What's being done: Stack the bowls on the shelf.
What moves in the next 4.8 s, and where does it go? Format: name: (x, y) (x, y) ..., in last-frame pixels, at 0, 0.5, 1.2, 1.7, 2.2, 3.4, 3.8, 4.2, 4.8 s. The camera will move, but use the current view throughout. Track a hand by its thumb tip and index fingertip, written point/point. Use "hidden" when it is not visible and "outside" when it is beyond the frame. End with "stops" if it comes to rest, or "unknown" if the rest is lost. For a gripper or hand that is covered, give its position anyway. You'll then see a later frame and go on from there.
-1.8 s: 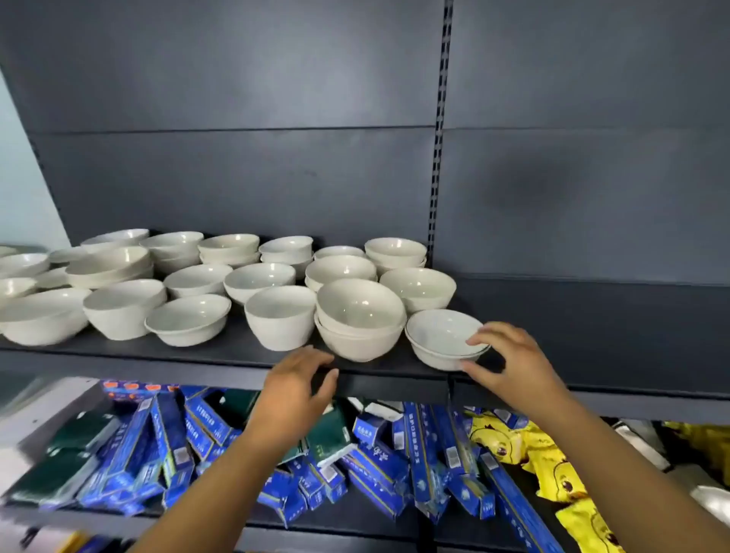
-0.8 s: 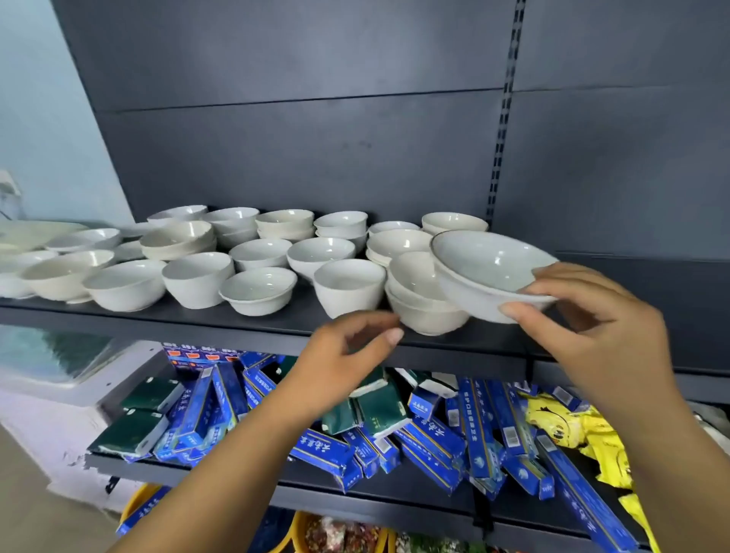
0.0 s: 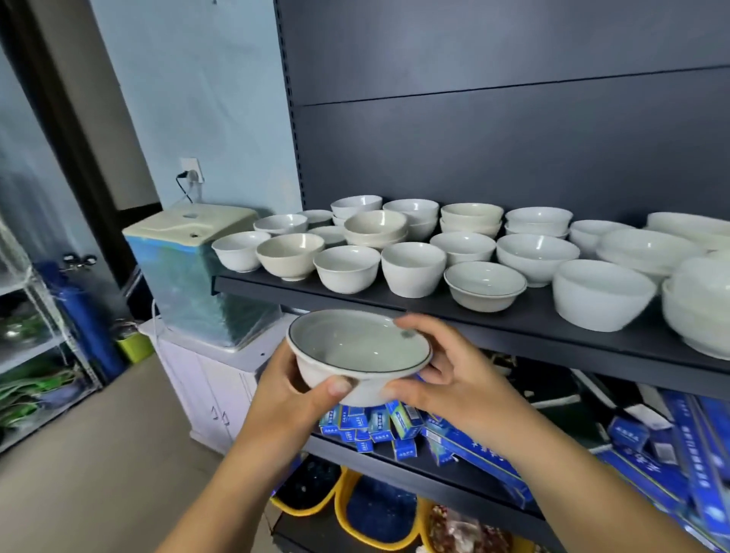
shallow dark-rimmed white bowl: (358, 353) (464, 277) (487, 265) (485, 272) stops
pair of nested white bowls: (703, 306) (703, 306) (703, 306) (703, 306) (703, 306) (703, 306) (728, 309) outside outside
left hand: (360, 390)/(345, 327) (467, 301)/(450, 248) (475, 289)/(467, 261) (481, 300)/(459, 282) (471, 299)/(458, 285) (622, 315)/(592, 266) (679, 303)/(624, 272) outside/(694, 292) outside/(723, 290)
right hand: (387, 409)/(381, 327) (480, 314)/(469, 270) (502, 290)/(493, 279) (495, 291)/(496, 292) (494, 295)/(505, 291) (714, 314)/(727, 299) outside outside outside

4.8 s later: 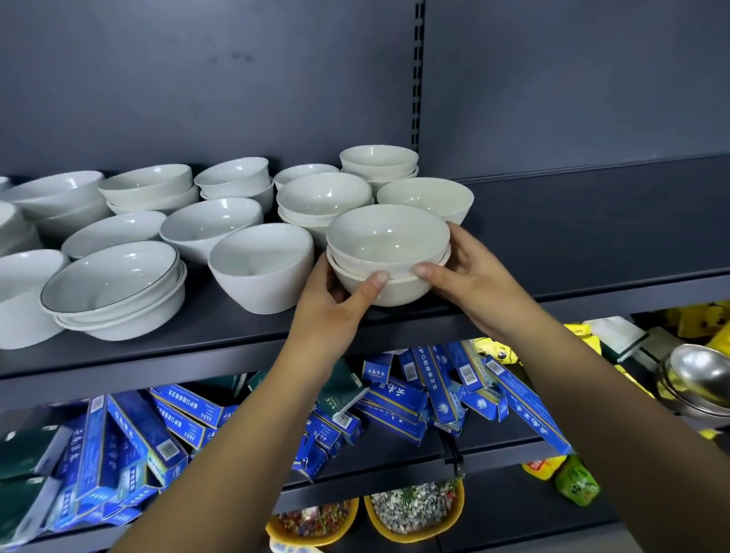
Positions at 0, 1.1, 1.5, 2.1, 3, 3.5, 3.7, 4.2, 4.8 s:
pair of nested white bowls: (388, 253) (401, 61) (381, 123) (382, 145) (387, 140) stops
cream footed bowl: (428, 200) (428, 200) (428, 200) (428, 200) (425, 204) (444, 112) (397, 75) (375, 116) (379, 119)
round white bowl: (324, 197) (324, 197) (324, 197) (324, 197) (339, 193) (333, 197) (334, 194) (337, 192) (344, 192)
round cream bowl: (305, 227) (305, 227) (305, 227) (305, 227) (355, 229) (352, 231) (349, 233) (342, 230) (353, 225)
left hand: (387, 271)/(362, 237) (388, 72)/(376, 45) (369, 143)/(366, 122) (380, 160)/(368, 151) (388, 222)/(368, 212) (369, 227)/(342, 218) (370, 222)/(345, 214) (370, 223)/(337, 210) (373, 229)/(328, 212)
right hand: (407, 268)/(407, 225) (419, 52)/(420, 30) (397, 127)/(392, 104) (394, 148)/(391, 135) (438, 222)/(441, 236) (452, 109)/(440, 80) (410, 78)/(403, 79) (380, 128)/(391, 128) (383, 155)/(407, 134)

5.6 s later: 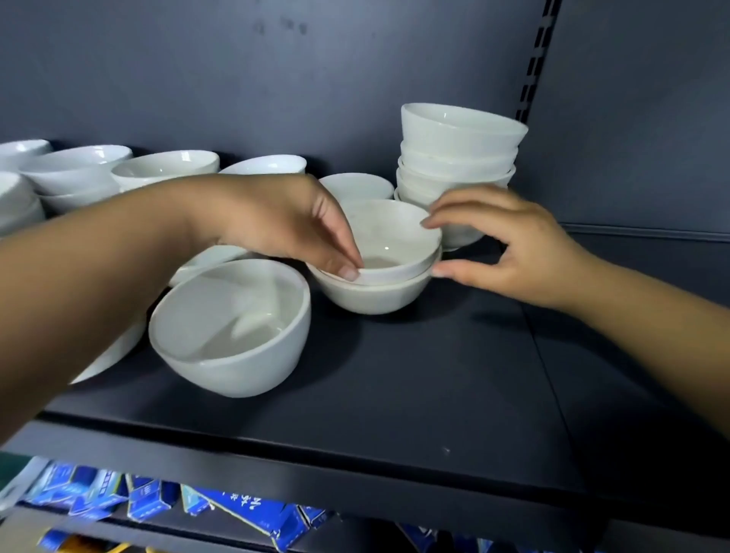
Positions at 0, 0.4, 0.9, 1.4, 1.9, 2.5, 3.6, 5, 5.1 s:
round white bowl: (379, 241) (371, 244) (398, 124) (461, 77) (455, 107) (452, 107) (464, 111) stops
round cream bowl: (374, 293) (369, 296) (369, 296) (376, 257) (374, 256) (369, 258) (397, 277) (407, 296) (407, 296)
deep white cup-shaped bowl: (230, 326) (230, 326) (230, 326) (230, 326) (230, 326) (230, 326) (230, 326) (269, 322) (264, 302)
left hand: (363, 278)/(373, 271) (363, 283)/(374, 282) (358, 111)/(356, 65) (390, 297)/(393, 287) (378, 306)/(354, 312) (377, 302)/(354, 321) (242, 364)/(248, 311) (260, 372)/(276, 363) (272, 359)/(281, 347)
right hand: (424, 258)/(415, 219) (369, 279)/(375, 288) (424, 93)/(430, 95) (459, 62)/(469, 73) (457, 113)/(473, 141) (467, 102)/(457, 106) (390, 301)/(414, 315) (281, 335)/(279, 303) (284, 306)/(286, 272)

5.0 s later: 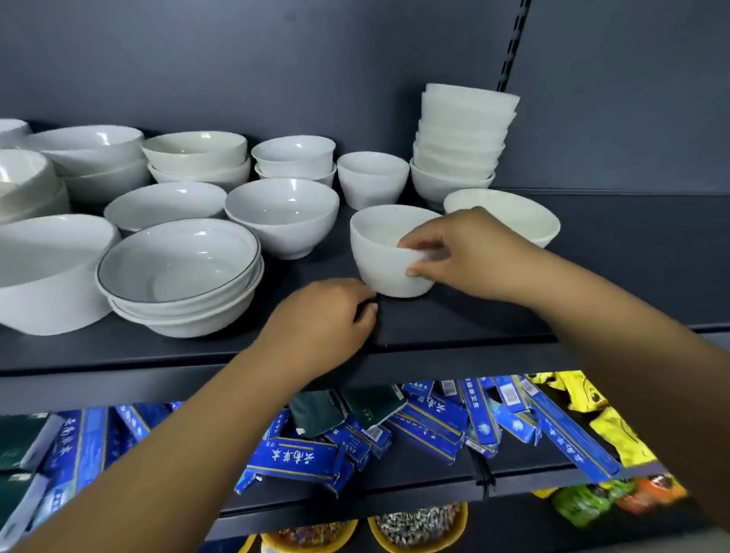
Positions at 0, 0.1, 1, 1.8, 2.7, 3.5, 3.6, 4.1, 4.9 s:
shallow dark-rimmed white bowl: (179, 267) (179, 267) (179, 267) (179, 267) (189, 265) (256, 239) (270, 232) (275, 219) (286, 215)
shallow white bowl: (188, 317) (188, 317) (188, 317) (188, 317) (211, 313) (274, 281) (286, 271) (289, 256) (284, 247)
deep white cup-shaped bowl: (396, 250) (390, 236) (368, 136) (364, 152) (375, 150) stops
wide white footed bowl: (283, 216) (283, 216) (283, 216) (283, 216) (303, 220) (374, 137) (375, 157) (377, 196) (387, 208)
left hand: (374, 298)/(371, 297) (377, 289)/(368, 286) (372, 267)/(365, 270) (374, 266)/(378, 264) (203, 298)/(126, 243) (279, 278)/(212, 216) (295, 265)/(225, 210) (297, 244)/(227, 208) (284, 257)/(230, 203)
right hand: (404, 259)/(388, 240) (402, 238)/(390, 216) (377, 141)/(382, 151) (355, 143)/(354, 124) (304, 223)/(312, 213) (368, 161)/(378, 158) (364, 182)/(374, 184) (366, 214)/(380, 214) (376, 231)/(383, 211)

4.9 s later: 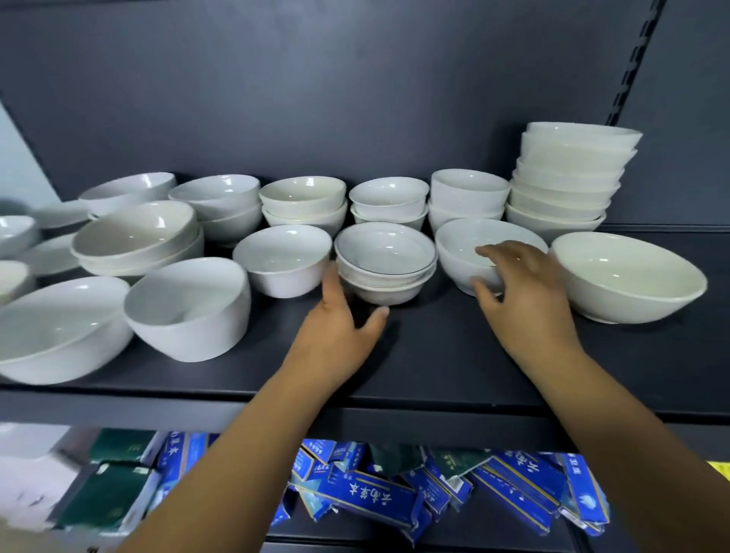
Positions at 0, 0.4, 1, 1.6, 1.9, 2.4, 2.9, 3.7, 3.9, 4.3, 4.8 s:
small white flared bowl: (283, 259) (283, 259) (270, 264) (355, 112) (456, 126) (513, 110) (515, 84) (462, 113) (455, 101) (421, 126) (386, 161)
small white flared bowl: (389, 196) (389, 196) (389, 196) (389, 196) (389, 196) (394, 198) (388, 164) (371, 128) (387, 162) (395, 186) (395, 208)
left hand: (381, 301)/(333, 248) (215, 376)/(228, 371) (182, 343)/(186, 352) (193, 271)/(219, 271) (362, 192)/(357, 196) (398, 206)/(383, 210) (403, 171)/(391, 171) (366, 128)/(375, 127) (378, 167)/(388, 166) (387, 203)/(370, 211) (380, 213)/(370, 221)
right hand: (476, 278)/(481, 257) (280, 311)/(289, 283) (287, 279)/(300, 271) (355, 108)/(346, 105) (462, 112)/(452, 108) (518, 91)/(512, 89) (527, 39)/(526, 36) (467, 90)/(451, 96) (458, 85)/(449, 89) (427, 123)/(440, 125) (394, 167)/(419, 160)

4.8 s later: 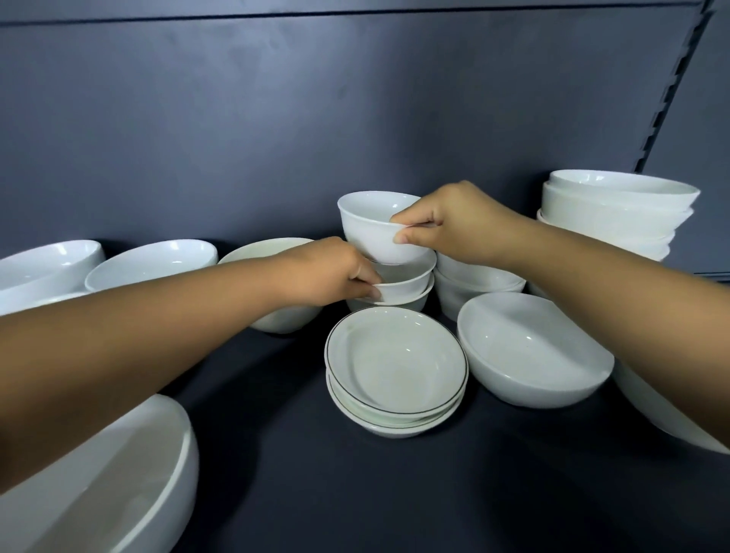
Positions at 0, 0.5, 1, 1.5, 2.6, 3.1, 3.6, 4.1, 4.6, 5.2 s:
small white flared bowl: (383, 226) (378, 244) stops
deep white cup-shaped bowl: (108, 485) (108, 485) (108, 485) (108, 485) (221, 489) (388, 312) (501, 201) (492, 210) (477, 224) (474, 231)
wide white flared bowl: outside outside outside outside (11, 537) (176, 417) (199, 390) stops
left hand: (379, 290)/(366, 298) (349, 284)/(355, 282) (212, 294)/(182, 296) unknown
right hand: (396, 236)/(432, 231) (385, 255)/(421, 242) (385, 260)/(393, 283) outside/(57, 492) outside/(183, 540) (350, 391)/(425, 409) (525, 198)/(544, 198) (493, 211)/(553, 214) (479, 230)/(514, 248) (469, 260)/(462, 217)

